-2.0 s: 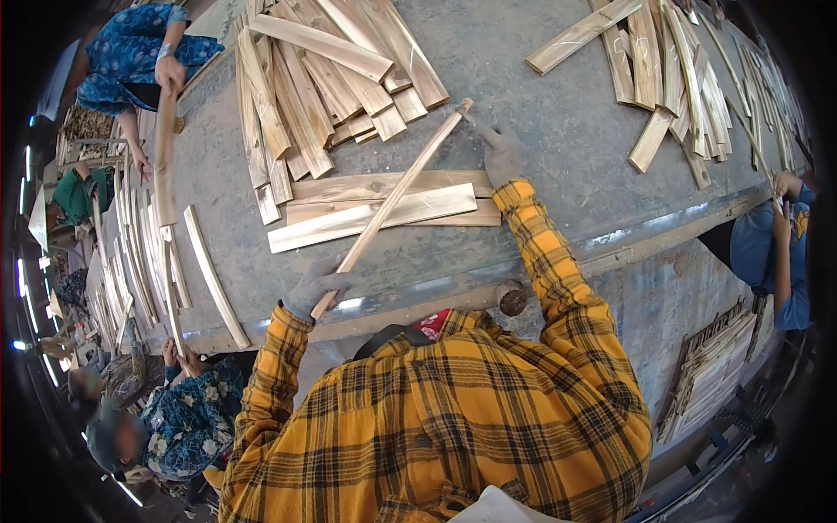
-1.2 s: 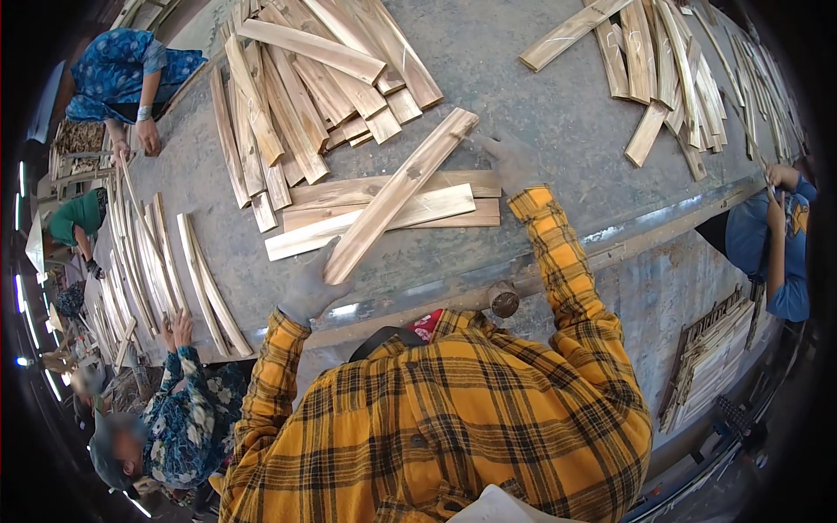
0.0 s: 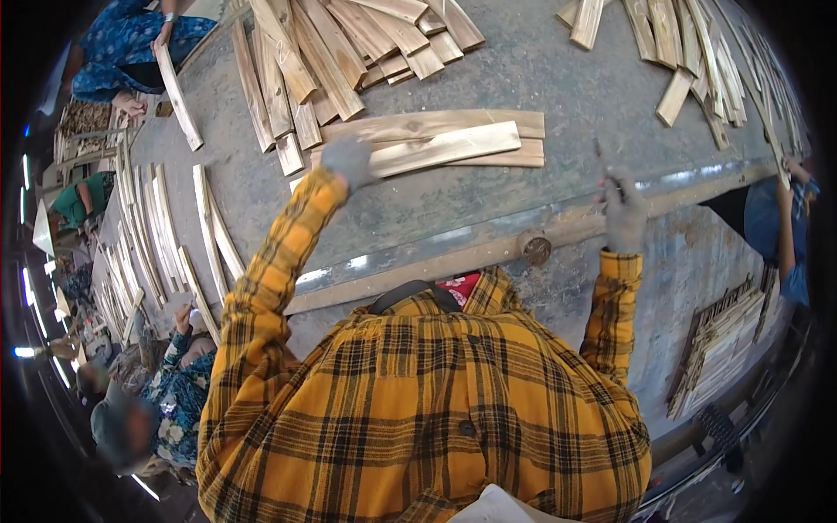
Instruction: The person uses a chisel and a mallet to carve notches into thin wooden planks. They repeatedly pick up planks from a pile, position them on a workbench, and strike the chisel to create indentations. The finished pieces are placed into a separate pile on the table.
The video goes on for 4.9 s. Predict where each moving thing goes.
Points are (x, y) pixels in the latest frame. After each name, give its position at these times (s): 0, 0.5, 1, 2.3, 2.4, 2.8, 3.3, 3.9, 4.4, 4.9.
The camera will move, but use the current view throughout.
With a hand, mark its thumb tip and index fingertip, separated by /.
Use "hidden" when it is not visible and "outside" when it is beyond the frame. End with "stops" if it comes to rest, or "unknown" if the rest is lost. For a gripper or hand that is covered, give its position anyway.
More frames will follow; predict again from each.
pale curved wooden plank: (418, 153) (483, 157) (515, 193) (501, 188) (500, 188) (498, 186) (501, 187) (502, 186) (511, 193) (511, 190)
small metal chisel-like blade: (602, 160) (565, 204) (569, 235) (511, 192) (508, 200) (512, 195) (505, 199) (516, 183) (571, 241) (569, 243)
left hand: (386, 164)/(378, 134) (437, 220)/(442, 188) (450, 235)/(464, 203) (435, 233)/(447, 201) (439, 233)/(448, 201) (446, 238)/(444, 215) (443, 231)/(451, 200) (450, 237)/(451, 227) (449, 240)/(444, 202) (457, 243)/(447, 202)
right hand: (607, 183)/(609, 167) (575, 225)/(576, 218) (579, 240)/(580, 240) (524, 220)/(523, 200) (522, 222)/(523, 205) (517, 218)/(520, 203) (518, 223)/(520, 205) (514, 204)/(518, 186) (586, 250)/(585, 249) (578, 250)/(577, 249)

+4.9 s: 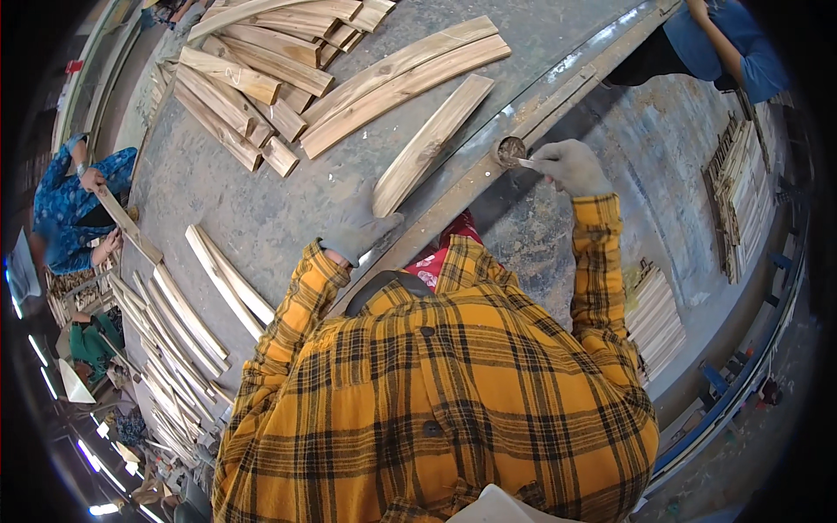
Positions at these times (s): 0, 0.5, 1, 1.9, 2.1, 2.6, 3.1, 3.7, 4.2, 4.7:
pale curved wooden plank: (432, 139) (425, 143) (425, 142) (427, 146) (424, 144) (425, 142) (431, 137) (514, 9) outside outside
tan plank with dark knots: (395, 64) (395, 64) (395, 64) (395, 64) (395, 64) (395, 64) (395, 64) (395, 64) (406, 56) (366, 150)
reddish plank with chalk mark: (404, 88) (404, 88) (404, 88) (404, 88) (404, 88) (404, 88) (404, 88) (404, 88) (426, 79) (377, 161)
small metal chisel-like blade: (521, 161) (448, 146) (455, 145) (453, 136) (432, 149) (447, 138) (449, 151) (538, 73) outside (501, 94)
left hand: (403, 218)/(376, 183) (401, 218)/(383, 192) (402, 216)/(387, 191) (399, 214)/(389, 197) (401, 211)/(396, 196) (401, 212)/(396, 188) (388, 214)/(372, 168) (490, 118)/(448, 67) (398, 135)/(377, 79) (376, 240)/(341, 213)
right hand: (532, 165)/(532, 163) (469, 166)/(460, 148) (479, 168)/(467, 147) (469, 160)/(464, 143) (453, 165)/(443, 148) (463, 158)/(457, 139) (469, 168)/(456, 150) (506, 84)/(509, 75) outside (495, 116)/(488, 115)

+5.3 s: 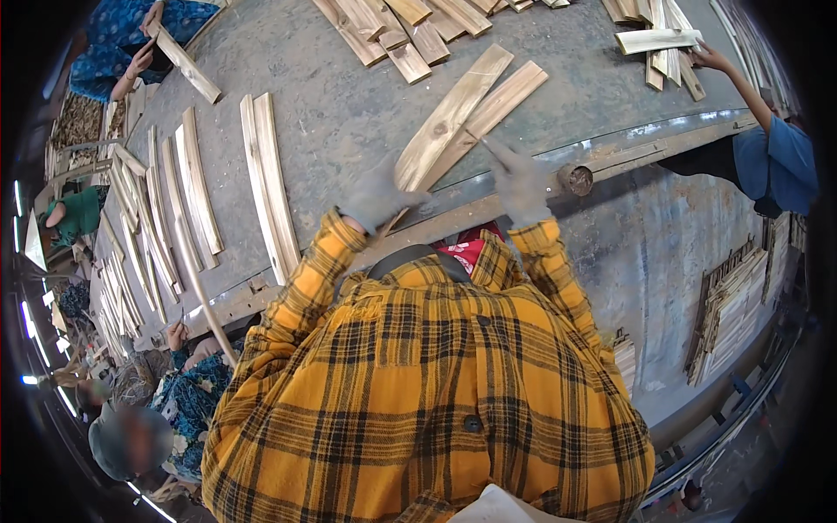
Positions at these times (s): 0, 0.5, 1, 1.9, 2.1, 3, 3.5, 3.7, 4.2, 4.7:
tan plank with dark knots: (446, 124) (458, 116) (443, 136) (469, 124) (468, 123) (467, 119) (472, 116) (474, 115) (473, 109) (473, 105)
small metal chisel-like blade: (477, 139) (460, 125) (481, 130) (461, 161) (468, 162) (460, 159) (455, 186) stops
left hand: (421, 187)/(404, 161) (430, 191)/(409, 157) (397, 178)/(404, 167) (430, 165)/(432, 146) (431, 165)/(435, 146) (428, 166)/(438, 150) (425, 146)/(452, 146) (425, 141)/(453, 142) (427, 135)/(456, 134) (428, 137)/(449, 131)
right hand: (491, 157)/(484, 140) (484, 148)/(468, 130) (496, 158)/(487, 135) (493, 189)/(479, 163) (494, 192)/(478, 166) (490, 191)/(475, 166) (484, 217)/(471, 190) (488, 212)/(474, 185) (485, 209)/(470, 181) (481, 207)/(467, 181)

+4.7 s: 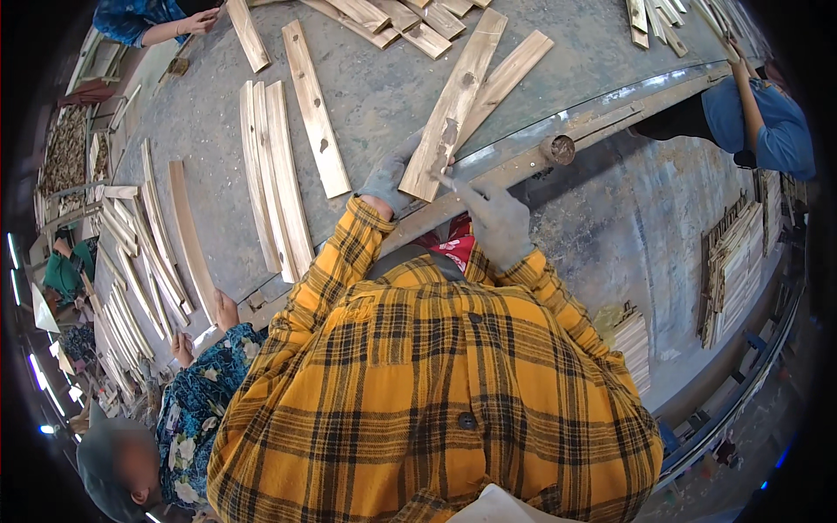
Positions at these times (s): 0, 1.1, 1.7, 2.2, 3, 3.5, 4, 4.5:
tan plank with dark knots: (454, 103) (440, 94) (486, 127) (477, 130) (488, 131) (487, 134) (505, 105) (659, 13)
reddish plank with chalk mark: (490, 94) (490, 94) (490, 94) (490, 94) (490, 94) (490, 94) (490, 94) (536, 87)
small metal chisel-like blade: (445, 180) (556, 126) (557, 170) (503, 127) (490, 128) (514, 121) (519, 146) (649, 56)
left hand: (414, 140)/(434, 132) (410, 175)/(420, 162) (415, 187)/(424, 186) (403, 188)/(414, 185) (412, 184)/(424, 183) (409, 193)/(416, 181) (438, 201)/(436, 173) (501, 166)/(479, 114)
right hand: (474, 204)/(456, 179) (571, 151)/(569, 141) (566, 174)/(568, 171) (524, 146)/(524, 135) (510, 145)/(509, 129) (519, 141)/(516, 129) (500, 163)/(505, 151) (618, 56)/(637, 56)

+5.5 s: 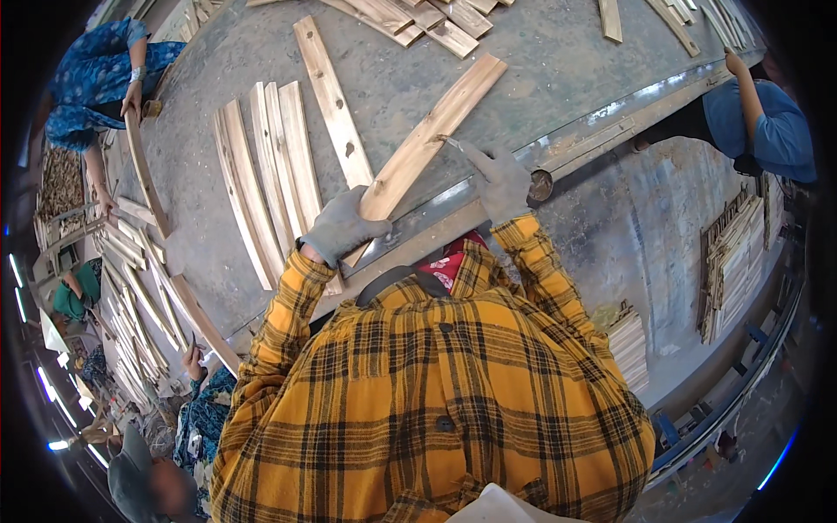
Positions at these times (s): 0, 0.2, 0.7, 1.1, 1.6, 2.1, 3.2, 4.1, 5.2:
reddish plank with chalk mark: (433, 133) (434, 132) (441, 133) (439, 149) (446, 143) (463, 148) (449, 151) (463, 153) (462, 148)
small metal chisel-like blade: (451, 143) (448, 142) (454, 138) (432, 161) (433, 160) (554, 182) (481, 143) (487, 145) (477, 135)
left hand: (390, 222)/(369, 200) (389, 223)/(372, 197) (396, 220)/(375, 194) (408, 205)/(412, 182) (413, 197)/(417, 181) (393, 220)/(397, 189) (371, 235)/(371, 197) (366, 233)/(384, 186) (378, 234)/(384, 195)
right hand: (477, 167)/(463, 144) (481, 166)/(463, 142) (475, 161)/(464, 144) (457, 189)/(447, 167) (459, 191)/(445, 166) (563, 190)/(560, 189) (496, 165)/(496, 147) (498, 173)/(496, 151) (493, 168)/(491, 145)

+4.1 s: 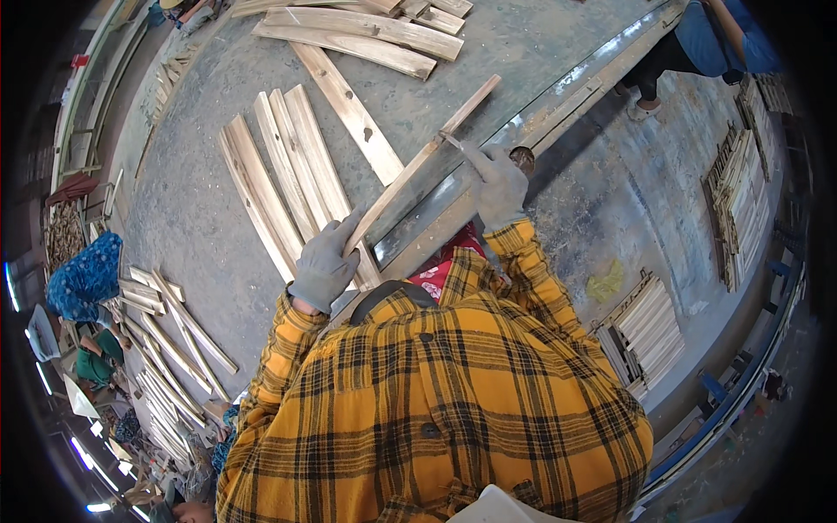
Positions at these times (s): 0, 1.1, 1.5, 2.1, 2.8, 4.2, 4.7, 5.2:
reddish plank with chalk mark: (421, 160) (419, 156) (415, 169) (418, 168) (420, 164) (426, 146) stops
small metal chisel-like blade: (454, 141) (442, 134) (438, 136) (449, 125) (457, 137) (454, 138) (450, 140) (457, 127)
left hand: (352, 253)/(360, 205) (364, 252)/(364, 212) (371, 252)/(373, 220) (374, 246)/(378, 219) (377, 241)/(379, 212) (362, 230)/(346, 190) stops
right hand: (471, 167)/(464, 146) (466, 163)/(458, 141) (452, 162)/(446, 142) (459, 153)/(453, 132) (466, 155)/(455, 134) (474, 169)/(464, 142) (475, 171)/(464, 143) (476, 161)/(465, 129)

